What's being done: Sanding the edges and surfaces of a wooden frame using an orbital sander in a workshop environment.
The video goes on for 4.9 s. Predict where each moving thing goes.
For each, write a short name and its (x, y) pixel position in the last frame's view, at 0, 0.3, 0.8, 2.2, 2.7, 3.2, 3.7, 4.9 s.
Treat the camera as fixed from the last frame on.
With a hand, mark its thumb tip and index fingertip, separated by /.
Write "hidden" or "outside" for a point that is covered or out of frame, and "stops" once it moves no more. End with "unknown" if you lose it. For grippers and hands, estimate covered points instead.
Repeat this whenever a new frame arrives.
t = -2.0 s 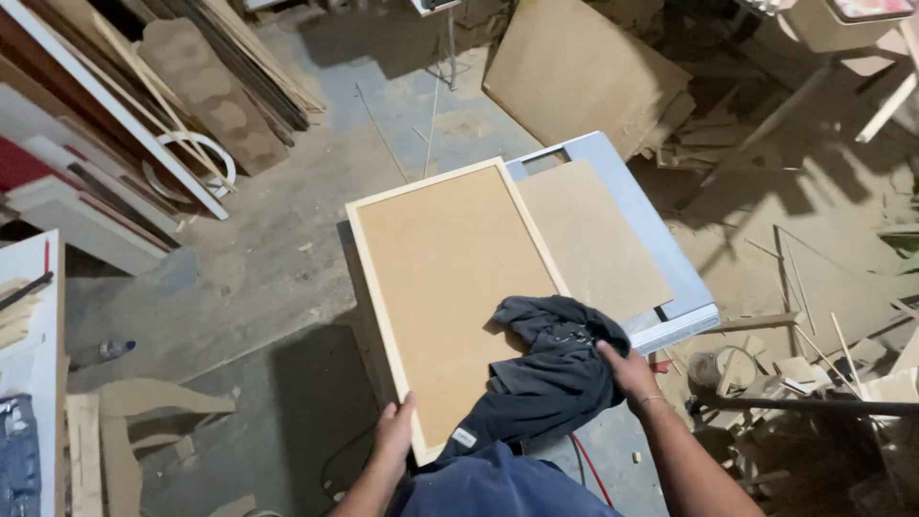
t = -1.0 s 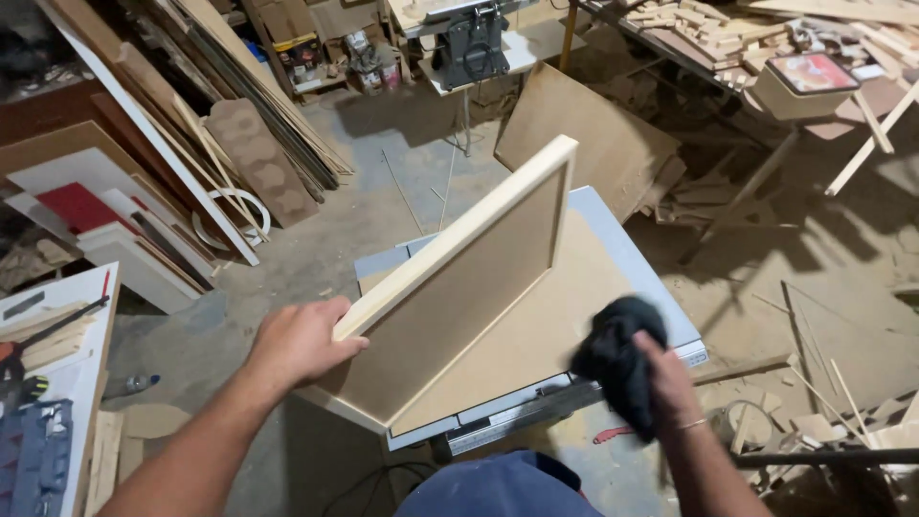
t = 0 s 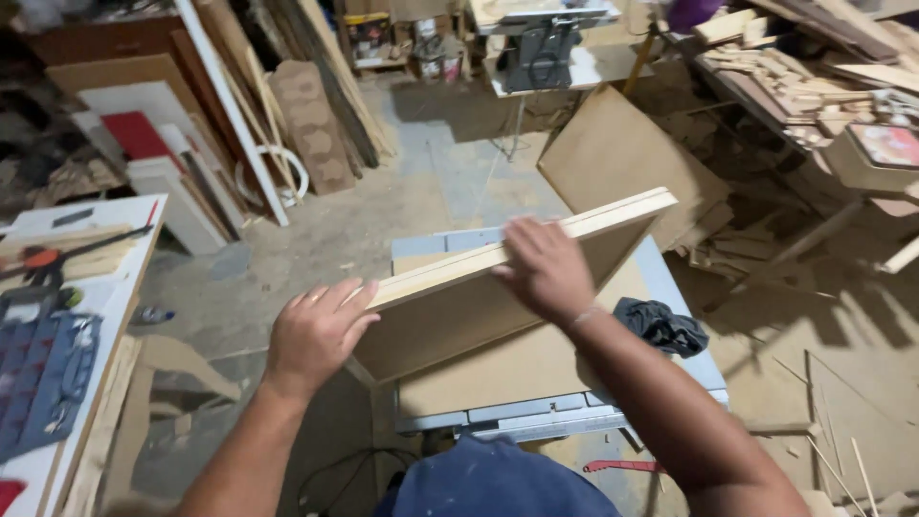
wooden frame with MDF panel: (488, 302) (478, 298) (465, 292) (463, 260) (479, 259) (477, 268) (480, 265) (464, 260)
left hand: (376, 320)/(376, 287) (344, 315)/(338, 293) (320, 319)/(295, 290) (424, 233)/(422, 207) (453, 230)/(453, 210) (456, 239)/(454, 213) (456, 239)/(451, 214) (420, 232)/(425, 212)
right hand: (492, 269)/(500, 230) (460, 275)/(447, 254) (607, 229)/(629, 194) (451, 242)/(449, 207) (568, 236)/(571, 217) (620, 249)/(646, 221) (622, 251)/(644, 222) (536, 237)/(555, 219)

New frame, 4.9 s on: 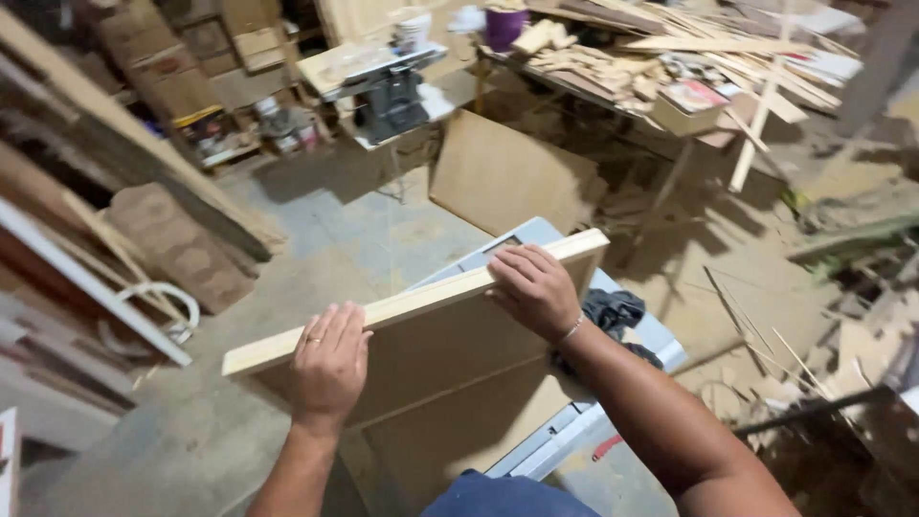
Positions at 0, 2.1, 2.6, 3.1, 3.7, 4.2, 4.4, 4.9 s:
wooden frame with MDF panel: (424, 342) (449, 347) (444, 339) (440, 332) (441, 345) (452, 347) (451, 346) (433, 348)
dark gray cloth: (610, 319) (660, 387) outside outside outside hidden hidden hidden
left hand: (365, 332)/(363, 310) (395, 338)/(382, 351) unknown
right hand: (483, 291)/(493, 266) (669, 409)/(665, 401) outside outside outside outside (759, 422)/(777, 421) (426, 342)/(413, 296)

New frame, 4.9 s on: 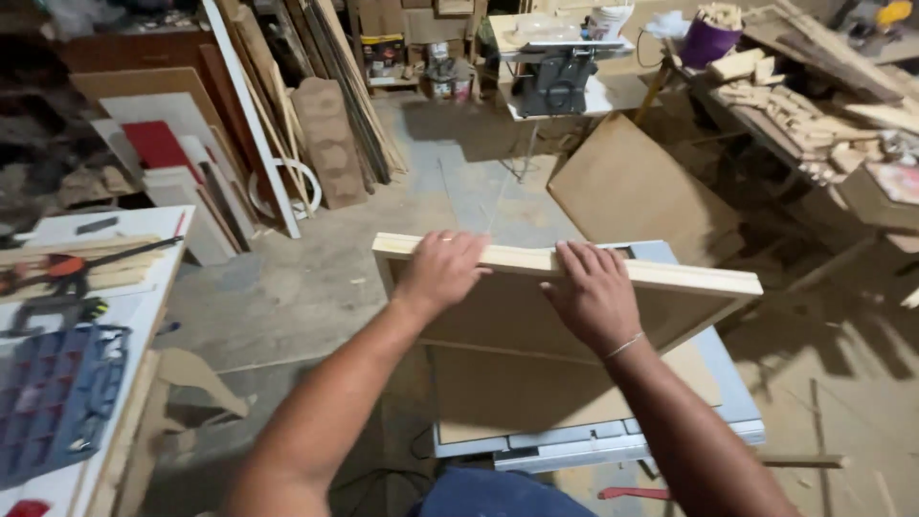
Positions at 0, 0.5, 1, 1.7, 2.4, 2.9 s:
wooden frame with MDF panel: (553, 299) (537, 305) (560, 302) (568, 295) (561, 294) (577, 296)
left hand: (489, 269)/(486, 240) (443, 292)/(452, 248) (462, 291)/(436, 263) (464, 291)/(433, 266) (463, 299)/(430, 269) (476, 298)/(441, 272)
right hand: (547, 292)/(558, 246) (643, 308)/(668, 277) (762, 325)/(768, 310) (752, 312)/(770, 305) (749, 325)/(756, 307) (760, 324)/(784, 309)

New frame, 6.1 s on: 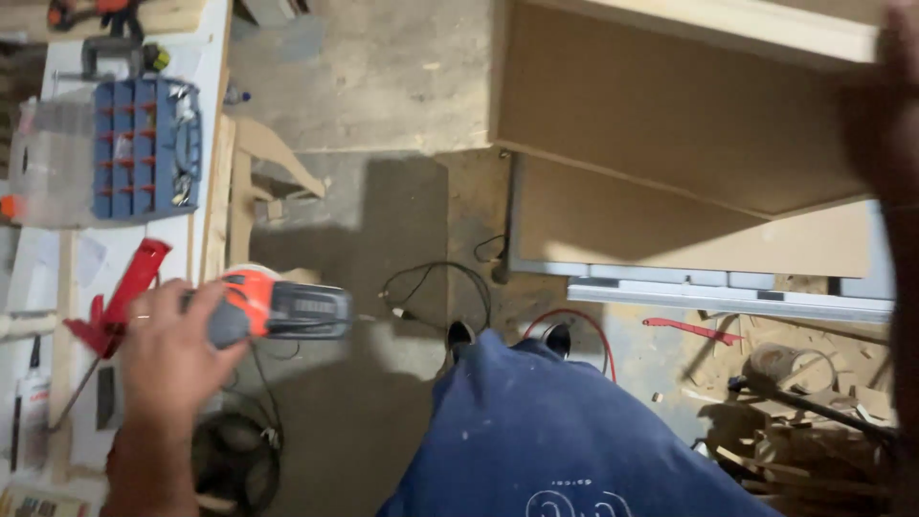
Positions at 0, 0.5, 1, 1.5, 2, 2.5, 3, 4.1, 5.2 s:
wooden frame with MDF panel: (689, 101) (796, 113) (768, 102) (752, 88) (731, 87) (766, 99) (730, 102) (671, 91) (704, 79)
orange and black orbital sander: (270, 307) (687, 252) (671, 232) (672, 226) (631, 226) outside outside outside outside
left hand: (250, 348)/(225, 285) (636, 259)/(663, 207) (632, 235)/(653, 189) (733, 42)/outside (719, 47)/(760, 4) (758, 44)/(783, 7) (873, 79)/(906, 28) (884, 65)/(862, 40) (895, 65)/(869, 25)
right hand: (866, 86)/(890, 10) (880, 71)/(915, 13) (832, 84)/(886, 12) (724, 146)/(755, 97) (617, 225)/(638, 191) outside outside outside outside

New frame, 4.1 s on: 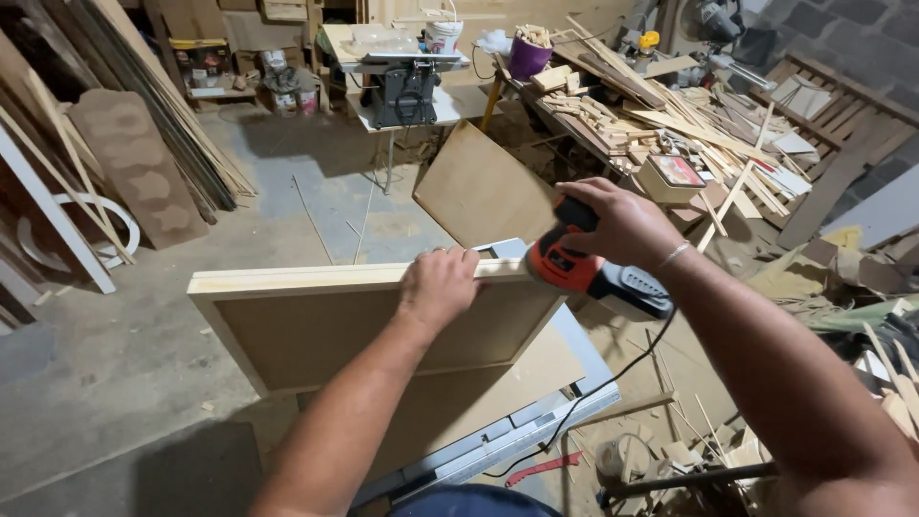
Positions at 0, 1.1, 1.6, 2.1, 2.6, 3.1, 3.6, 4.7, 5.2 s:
orange and black orbital sander: (586, 263) (612, 250) (561, 250) (583, 250) (613, 249) (571, 251) (572, 250) (611, 251) (608, 250)
right hand: (563, 248)/(562, 189) (589, 239)/(581, 177) (538, 245)/(522, 180) (561, 242)/(548, 178) (593, 236)/(588, 176) (546, 241)/(536, 177) (551, 238)/(540, 176) (589, 236)/(587, 176) (588, 235)/(585, 175)

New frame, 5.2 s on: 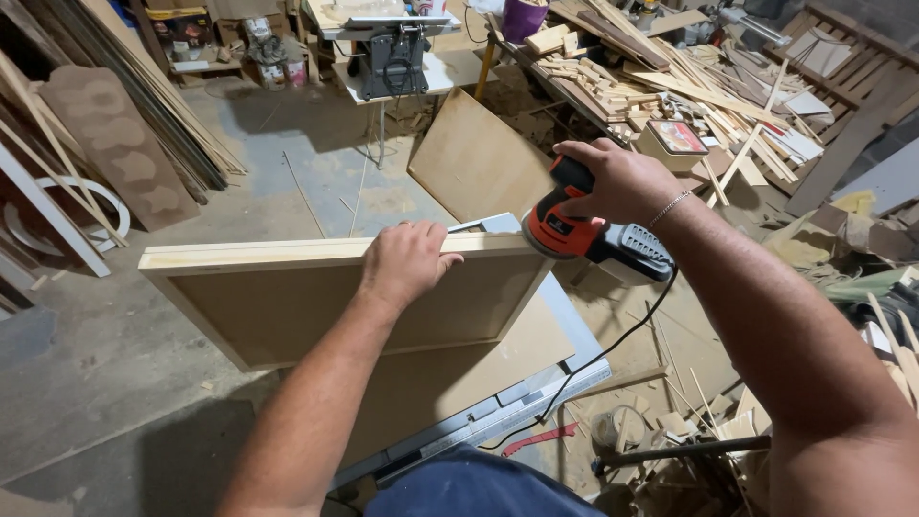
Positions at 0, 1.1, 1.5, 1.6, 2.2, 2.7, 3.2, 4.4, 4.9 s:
orange and black orbital sander: (583, 228) (579, 226) (564, 227) (554, 229) (519, 228) (578, 229) (647, 228) (550, 224) (503, 217)
left hand: (456, 258)/(433, 242) (456, 254)/(433, 241) (453, 254)/(432, 240) (446, 247)/(432, 240) (454, 265)/(431, 242) (455, 257)/(432, 241) (456, 257)/(432, 241) (359, 242)/(332, 232) (362, 249)/(332, 237)
right hand: (563, 212)/(561, 146) (559, 212)/(556, 145) (540, 216)/(535, 148) (533, 217)/(526, 148) (496, 217)/(482, 146) (555, 218)/(550, 150) (618, 209)/(626, 149) (530, 209)/(529, 145) (480, 204)/(476, 138)

